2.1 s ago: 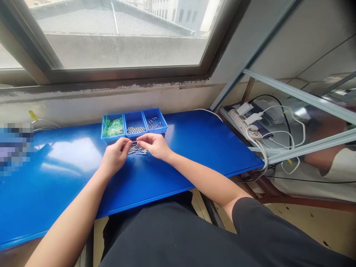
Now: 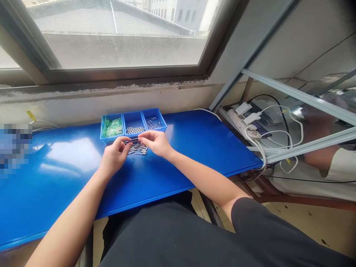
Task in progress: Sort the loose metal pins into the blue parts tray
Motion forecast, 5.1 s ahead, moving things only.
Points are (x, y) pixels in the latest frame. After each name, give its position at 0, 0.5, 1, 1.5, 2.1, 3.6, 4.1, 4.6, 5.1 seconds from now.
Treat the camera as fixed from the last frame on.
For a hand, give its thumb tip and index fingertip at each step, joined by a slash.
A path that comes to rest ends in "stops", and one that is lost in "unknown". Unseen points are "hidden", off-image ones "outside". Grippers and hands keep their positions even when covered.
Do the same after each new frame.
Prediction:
left hand: (131, 145)/(130, 142) (130, 145)/(130, 144) (131, 145)/(130, 143) (130, 145)/(130, 147) (130, 145)/(130, 147) (132, 145)/(130, 144) (130, 144)/(131, 145) (130, 144)/(130, 149) (132, 147)/(132, 150)
right hand: (137, 140)/(137, 138) (136, 143)/(136, 141) (137, 143)/(136, 140) (136, 143)/(136, 142) (136, 144)/(135, 142) (136, 143)/(136, 141) (135, 144)/(135, 143) (135, 145)/(135, 144) (135, 148)/(132, 146)

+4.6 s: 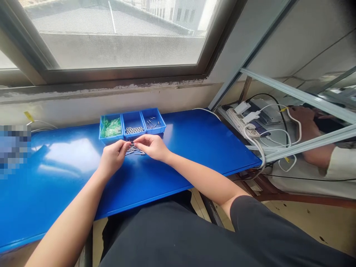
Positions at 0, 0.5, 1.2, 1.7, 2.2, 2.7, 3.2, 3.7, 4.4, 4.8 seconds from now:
right hand: (134, 145)/(134, 144) (134, 147)/(132, 146) (134, 146)/(132, 145) (134, 143)/(135, 143) (134, 140)/(139, 150) (134, 143)/(135, 147) (133, 145)/(133, 143) (134, 143)/(135, 149) (135, 143)/(134, 145) (133, 147)/(131, 146)

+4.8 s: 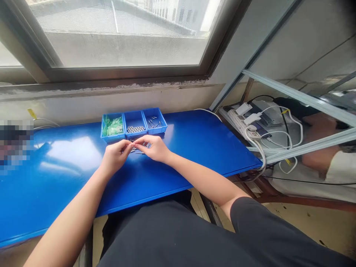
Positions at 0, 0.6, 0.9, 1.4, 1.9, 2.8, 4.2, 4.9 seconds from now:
small metal pin: (134, 143) (135, 142) (134, 142) (134, 141) (134, 142) (144, 131) hidden hidden
right hand: (134, 147)/(133, 145) (136, 142)/(137, 142) (137, 142)/(138, 143) (136, 143)/(137, 145) (135, 145)/(135, 143) (144, 130)/(144, 131) (148, 141)/(143, 143) (150, 142)/(144, 143)

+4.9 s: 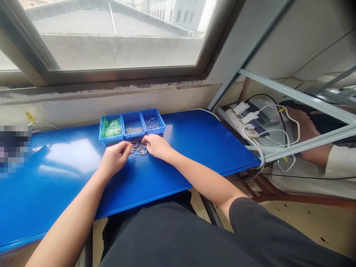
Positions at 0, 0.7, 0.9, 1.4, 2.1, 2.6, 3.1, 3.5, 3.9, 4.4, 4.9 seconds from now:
small metal pin: (142, 142) (136, 146) (135, 146) (133, 143) stops
right hand: (148, 143)/(143, 144) (140, 143)/(136, 146) (138, 144)/(134, 145) (135, 145)/(135, 142) stops

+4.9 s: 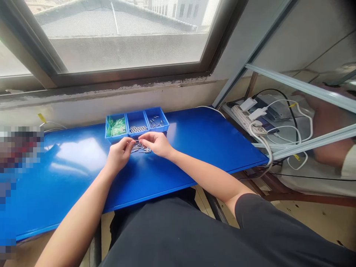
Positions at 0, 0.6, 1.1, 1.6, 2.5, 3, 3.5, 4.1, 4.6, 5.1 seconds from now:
small metal pin: (137, 140) (137, 140) (137, 140) (138, 140) (138, 140) (137, 141) (138, 142) (139, 141) (138, 140) (154, 126)
right hand: (139, 142)/(138, 140) (139, 142)/(138, 140) (139, 141)/(138, 140) (139, 142)/(138, 141) (139, 142)/(138, 140) (138, 145)/(136, 144) (138, 143)/(138, 142) (138, 140)/(142, 148) (139, 136)/(145, 144) (153, 124)/(153, 129)

